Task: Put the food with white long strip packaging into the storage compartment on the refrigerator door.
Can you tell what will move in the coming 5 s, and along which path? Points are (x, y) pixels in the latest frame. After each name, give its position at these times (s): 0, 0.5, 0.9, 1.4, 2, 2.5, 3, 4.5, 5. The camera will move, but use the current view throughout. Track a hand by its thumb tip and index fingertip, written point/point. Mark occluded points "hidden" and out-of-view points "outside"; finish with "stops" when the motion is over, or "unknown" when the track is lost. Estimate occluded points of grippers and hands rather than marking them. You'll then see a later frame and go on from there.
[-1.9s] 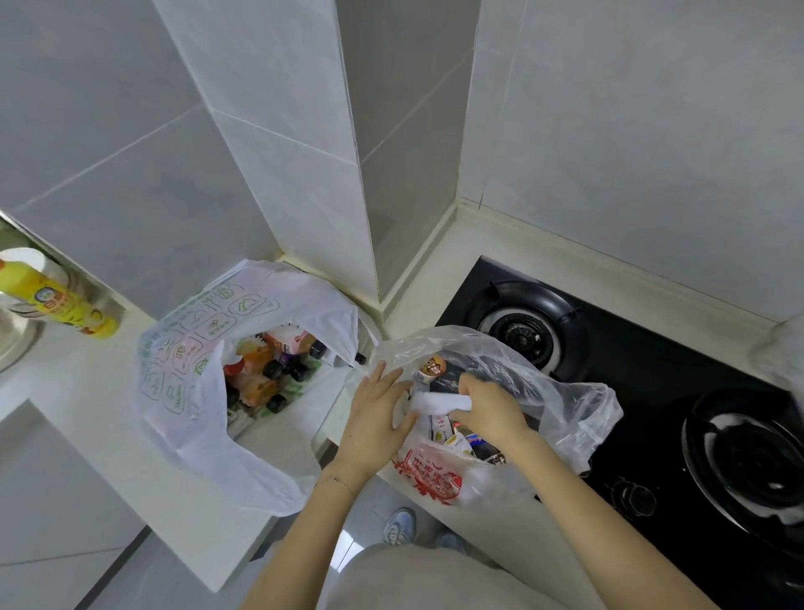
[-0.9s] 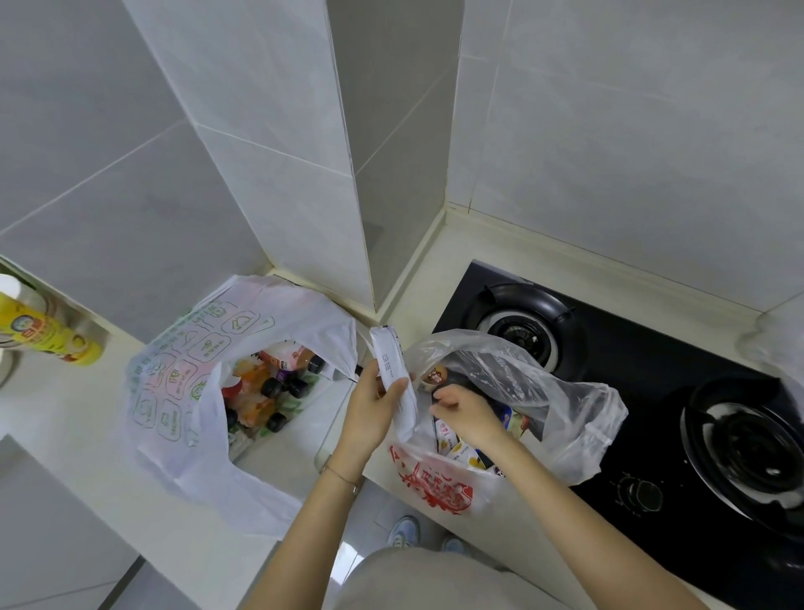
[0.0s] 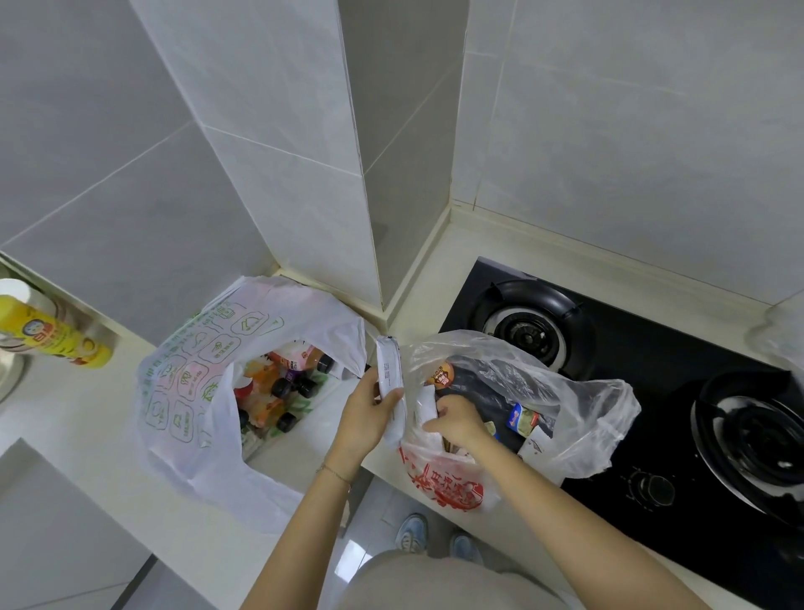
long white strip packet: (391, 384) (421, 374) (445, 372) (356, 453) outside hidden hidden hidden hidden
long white strip packet: (427, 409) (493, 386) (512, 395) (435, 420) outside hidden hidden hidden hidden
left hand: (398, 388)/(387, 363) (430, 371)/(425, 351) (448, 372)/(450, 348) (363, 448)/(343, 420) outside unknown
right hand: (429, 427)/(444, 420) (488, 380)/(491, 372) (513, 372)/(510, 365) (432, 427)/(418, 405) outside unknown

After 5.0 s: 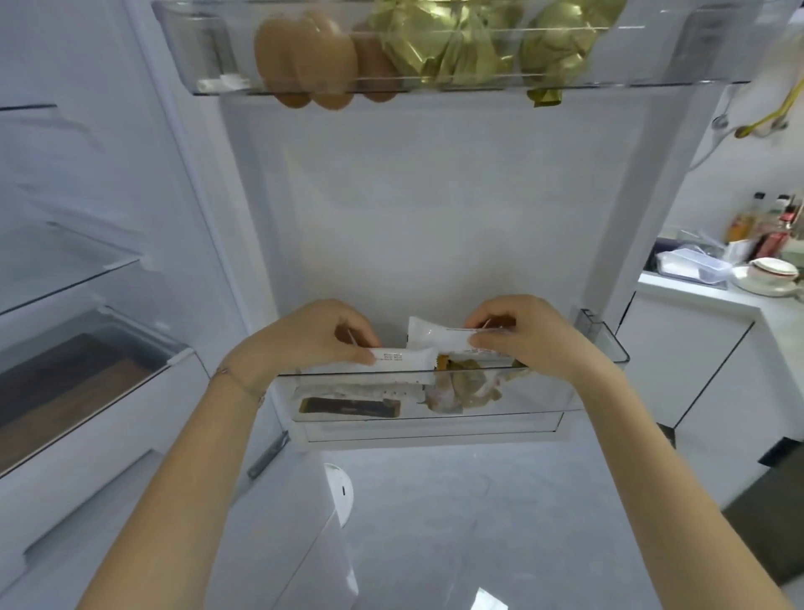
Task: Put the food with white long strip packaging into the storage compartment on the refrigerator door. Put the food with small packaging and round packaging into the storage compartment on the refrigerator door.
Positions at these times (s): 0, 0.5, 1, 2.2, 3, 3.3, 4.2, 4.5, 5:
long white strip packet: (374, 365) (366, 384) (387, 393) hidden hidden hidden hidden hidden hidden
long white strip packet: (455, 340) (451, 359) stops
left hand: (377, 360)/(383, 357) (385, 366)/(381, 369) (436, 319)/(440, 309) outside outside outside outside outside outside
right hand: (472, 337)/(464, 334) (473, 355)/(466, 358) (477, 345)/(489, 361) outside outside outside outside outside outside

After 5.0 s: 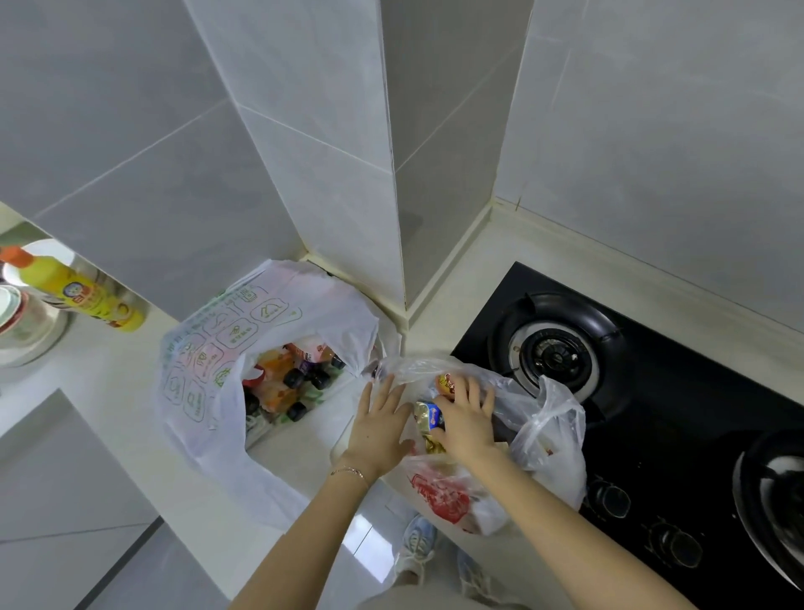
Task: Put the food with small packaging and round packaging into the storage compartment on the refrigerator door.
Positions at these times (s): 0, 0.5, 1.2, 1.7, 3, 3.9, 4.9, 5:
small blue and gold packet: (427, 416) (427, 416) (436, 400) (409, 396) (409, 561) hidden hidden hidden
small round cup with orange cartoon lid: (446, 385) (446, 385) (446, 385) (455, 382) (475, 517) hidden hidden hidden
left hand: (414, 434)/(413, 398) (417, 415)/(422, 390) (439, 406)/(441, 410) (414, 396)/(411, 404) (421, 589)/(427, 577) unknown
right hand: (433, 426)/(435, 397) (431, 424)/(429, 387) (458, 399)/(451, 386) (448, 405)/(457, 358) (474, 586)/(466, 512) unknown

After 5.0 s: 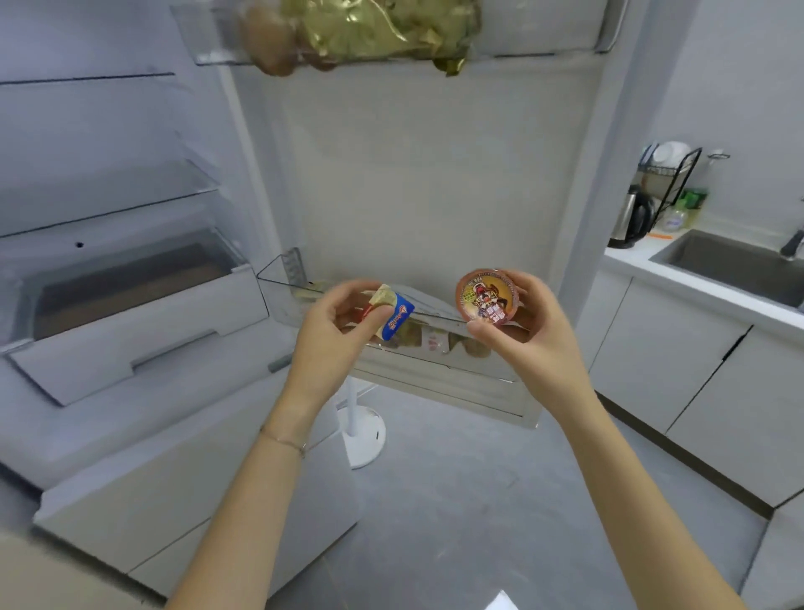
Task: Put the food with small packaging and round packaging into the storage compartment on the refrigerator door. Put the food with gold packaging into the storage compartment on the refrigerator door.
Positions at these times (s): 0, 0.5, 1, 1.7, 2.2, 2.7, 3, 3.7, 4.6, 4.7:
small blue and gold packet: (389, 311) (377, 295) (377, 296) (377, 296) (377, 296) (377, 296) (377, 296) (377, 296) hidden hidden
small round cup with orange cartoon lid: (486, 298) (439, 266) (410, 263) (423, 188) outside outside (537, 26) hidden hidden hidden
left hand: (388, 307)/(385, 287) (382, 293)/(381, 284) (357, 257)/(367, 239) (343, 186)/(363, 130) (333, 20)/outside outside outside (526, 15)/outside outside outside
right hand: (468, 325)/(491, 278) (426, 286)/(442, 246) (390, 280)/(415, 244) (386, 206)/(435, 154) outside outside outside (587, 19)/outside outside outside

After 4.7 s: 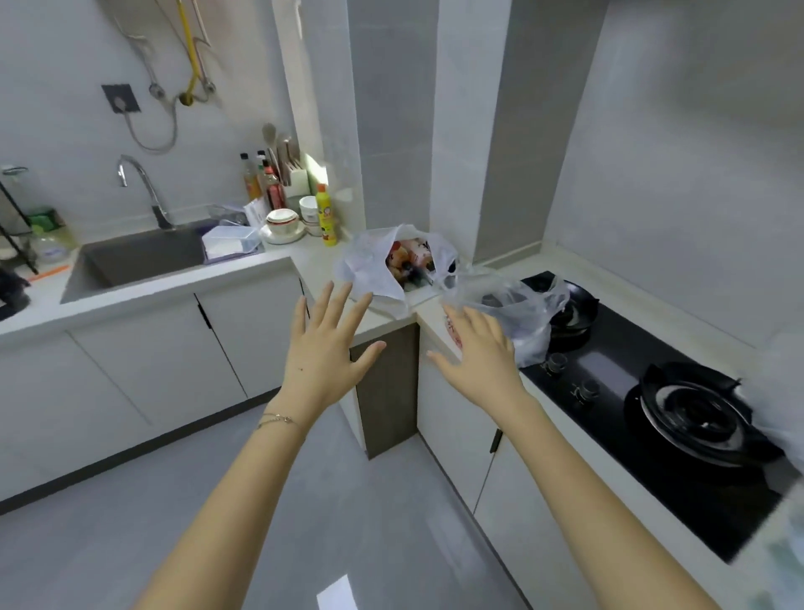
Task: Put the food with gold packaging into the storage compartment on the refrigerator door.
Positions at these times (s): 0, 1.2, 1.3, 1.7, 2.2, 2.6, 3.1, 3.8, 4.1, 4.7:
gold and white snack pouch: hidden (473, 311) (473, 311) (473, 311) (473, 311) (473, 311) (484, 290) (475, 274) (450, 274) (329, 358)
gold and white snack pouch: hidden (485, 321) (485, 321) (485, 321) (480, 325) (487, 306) (498, 283) (499, 271) (478, 274) (371, 328)
left hand: (381, 338)/(366, 289) (478, 274)/(475, 270) (479, 281)/(477, 277) (472, 316)/(480, 304) (465, 320)/(473, 301) (478, 307)/(484, 288) (490, 290)/(488, 288) (477, 271)/(475, 273) (454, 272)/(451, 273) (338, 356)/(336, 362)
right hand: (431, 346)/(449, 300) (511, 289)/(513, 276) (507, 296)/(508, 282) (487, 318)/(496, 307) (483, 325)/(486, 323) (497, 303)/(494, 303) (507, 277)/(508, 272) (496, 273)/(501, 271) (474, 277)/(476, 275) (368, 334)/(365, 332)

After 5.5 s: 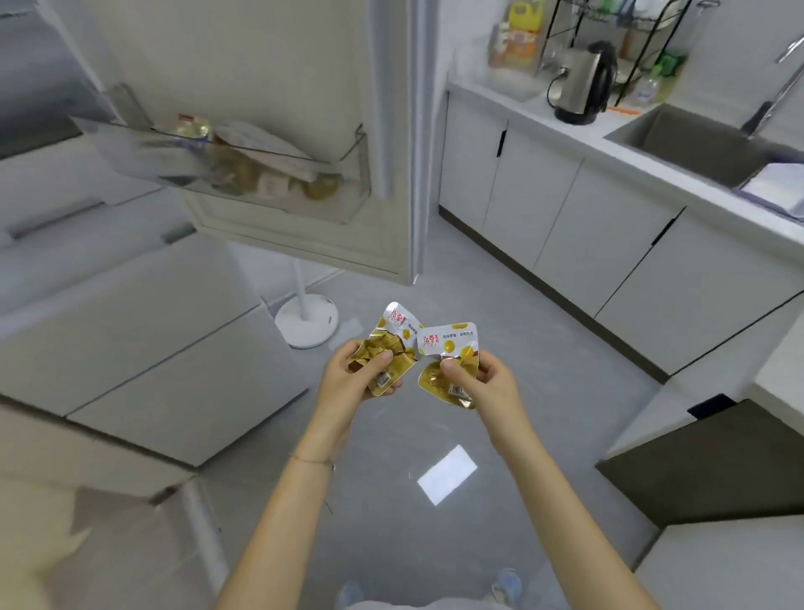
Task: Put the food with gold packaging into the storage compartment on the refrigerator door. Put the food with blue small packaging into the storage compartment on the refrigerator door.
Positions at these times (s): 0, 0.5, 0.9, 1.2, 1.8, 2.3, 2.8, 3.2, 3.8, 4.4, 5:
gold and white snack pouch: (386, 348) (168, 265) (109, 150) (119, 82) (156, 122) (175, 128) (167, 128) (167, 128) hidden hidden hidden
gold and white snack pouch: (450, 362) (255, 281) (181, 119) (178, 68) (207, 107) (222, 144) (240, 156) (240, 156) hidden hidden hidden
left hand: (391, 352)/(389, 348) (171, 277)/(171, 272) (108, 164)/(85, 144) (104, 82)/(73, 52) (137, 114)/(141, 97) (144, 101)/(164, 98) (157, 110)/(183, 55) (324, 197)/(367, 126) (782, 492)/outside outside outside
right hand: (443, 363)/(445, 354) (248, 289)/(254, 281) (177, 134)/(186, 119) (177, 81)/(183, 64) (201, 118)/(213, 85) (212, 120)/(233, 143) (220, 147)/(270, 119) (369, 241)/(440, 191) (799, 602)/outside outside outside

